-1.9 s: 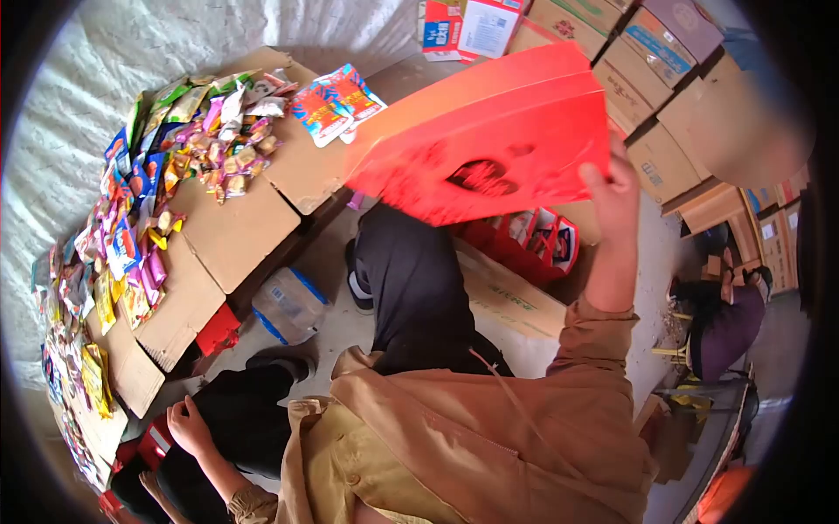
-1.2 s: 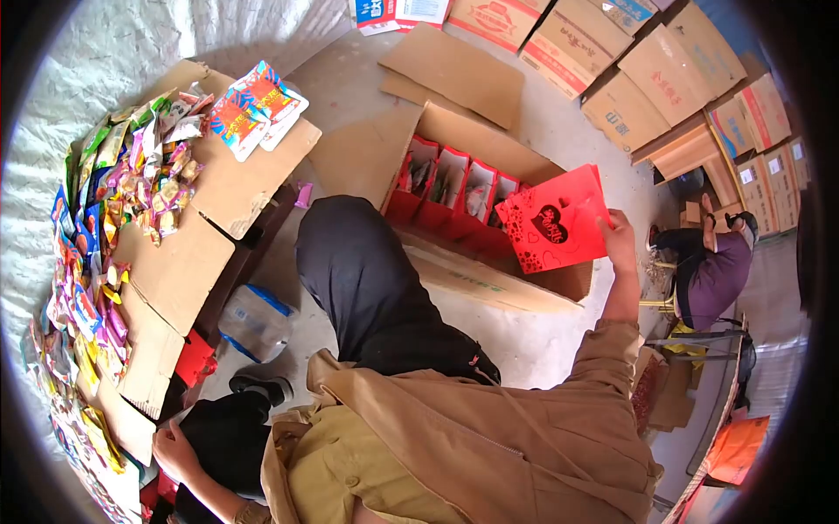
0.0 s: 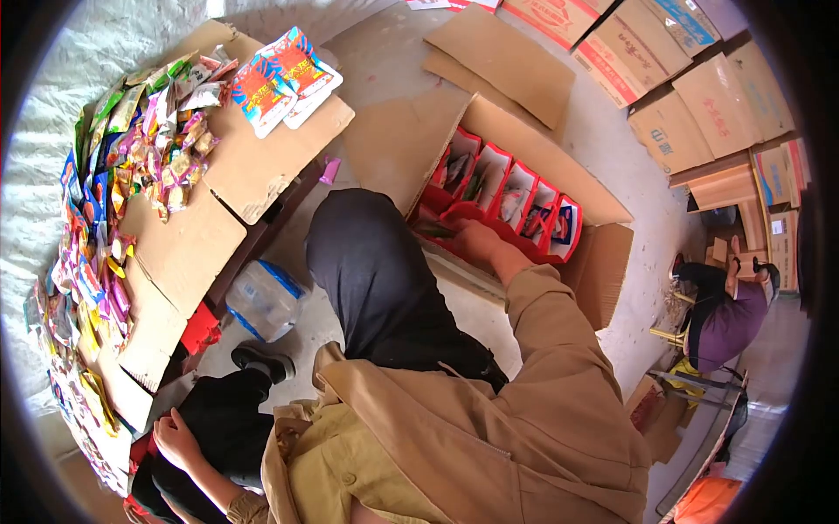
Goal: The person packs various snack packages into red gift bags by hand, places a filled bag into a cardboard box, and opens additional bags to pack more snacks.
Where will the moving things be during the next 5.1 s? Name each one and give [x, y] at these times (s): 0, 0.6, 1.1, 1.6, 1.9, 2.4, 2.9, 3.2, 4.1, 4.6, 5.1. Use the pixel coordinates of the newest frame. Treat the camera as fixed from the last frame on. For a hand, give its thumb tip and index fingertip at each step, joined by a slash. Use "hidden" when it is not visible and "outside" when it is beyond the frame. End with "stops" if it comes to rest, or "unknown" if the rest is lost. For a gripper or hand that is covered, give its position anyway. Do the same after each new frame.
filled red gift bag: [448, 228] [452, 230] [466, 235] [449, 222] [441, 220] [444, 219] [440, 219] [438, 219] [428, 220] [444, 227] hidden
right hand: [449, 244]/[450, 230] [475, 238]/[472, 233] [492, 246]/[496, 245] [471, 235]/[476, 233] [463, 238]/[467, 238] [470, 223]/[472, 224] [456, 227]/[459, 215] [454, 225]/[456, 209] [429, 235]/[421, 224] [449, 196]/[446, 188] [338, 261]/[330, 241]

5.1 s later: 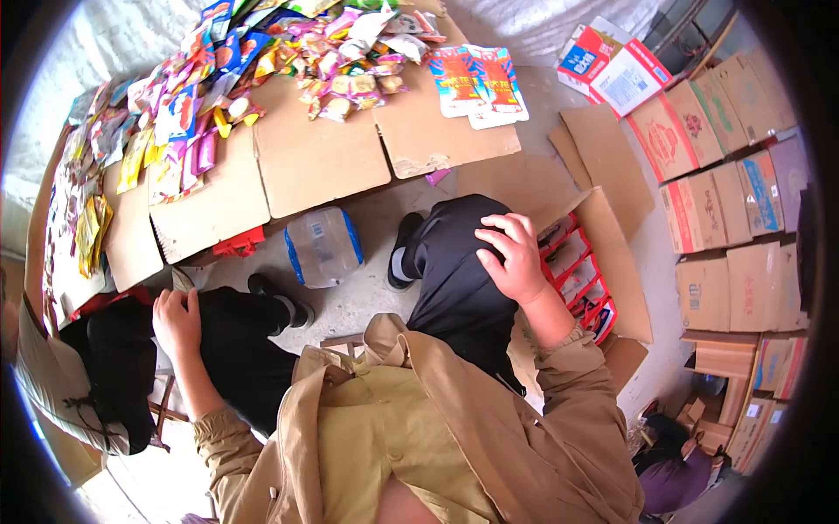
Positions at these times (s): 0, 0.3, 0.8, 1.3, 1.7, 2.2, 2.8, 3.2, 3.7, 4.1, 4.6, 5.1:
left hand: [191, 292]/[183, 305] [189, 282]/[182, 294] [190, 278]/[184, 285] [198, 270]/[191, 277] [190, 281]/[184, 286] [179, 293]/[174, 297] [171, 304]/[168, 312] [171, 305]/[169, 311] [172, 306]/[170, 313] stops
right hand: [478, 253]/[481, 234] [483, 262]/[484, 246] [478, 249]/[473, 241] [487, 254]/[481, 246] [483, 249]/[478, 241] [470, 246]/[465, 239] [462, 245]/[457, 238] [467, 247]/[464, 239] [472, 248]/[467, 241] [473, 247]/[468, 241] [475, 247]/[470, 241] [480, 247]/[474, 240]

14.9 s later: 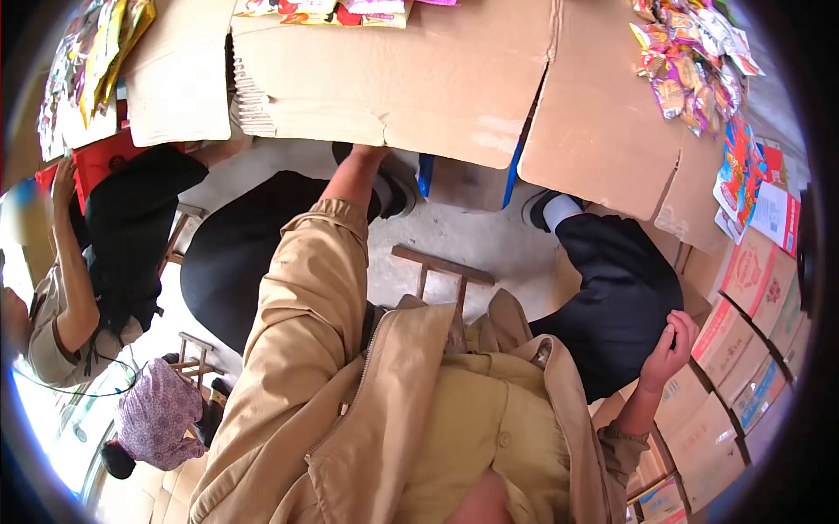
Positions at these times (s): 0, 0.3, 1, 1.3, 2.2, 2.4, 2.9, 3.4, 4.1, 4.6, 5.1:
empty red gift bag: hidden hidden [379, 128] [433, 191] [477, 328] [483, 331] [494, 338] [518, 333] [491, 324] [460, 306] [453, 305]
left hand: [393, 135]/[387, 116] [394, 124]/[386, 116] [404, 141]/[398, 132] [415, 202]/[420, 193] [431, 315]/[435, 302] [450, 331]/[446, 302] [474, 335]/[484, 320] [486, 346]/[483, 349] [457, 327]/[450, 330] [461, 328]/[456, 330] [500, 341]/[492, 345]
right hand: [672, 326]/[669, 318] [673, 323]/[670, 316] [673, 324]/[673, 319] [672, 326]/[674, 321] [539, 313]/[537, 301] [532, 318]/[533, 306] [546, 320]/[548, 314] [532, 326]/[551, 299] [528, 310]/[548, 289] [495, 310]/[494, 304] [502, 290]/[478, 286]

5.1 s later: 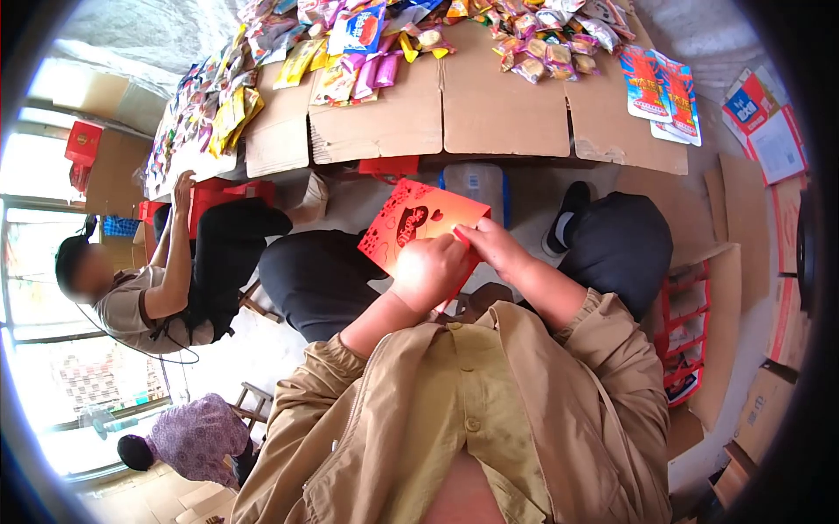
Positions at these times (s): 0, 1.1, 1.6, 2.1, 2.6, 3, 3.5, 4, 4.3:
empty red gift bag: [419, 228] [426, 247] [469, 258] [465, 250] [467, 240] [463, 240] [463, 240] [472, 240] [471, 244]
left hand: [463, 258]/[454, 257] [319, 224]/[361, 213] [364, 222]/[416, 243] [351, 211]/[395, 209] [338, 210]/[379, 199] [334, 215]/[375, 192] [338, 221]/[379, 186] [352, 224]/[385, 189] [347, 220]/[386, 186]
right hand: [456, 221]/[445, 228] [473, 260]/[450, 240] [528, 233]/[505, 218] [501, 264]/[489, 239] [510, 234]/[497, 233] [544, 212]/[505, 220] [544, 216]/[502, 230] [537, 239]/[503, 246] [535, 239]/[501, 245]

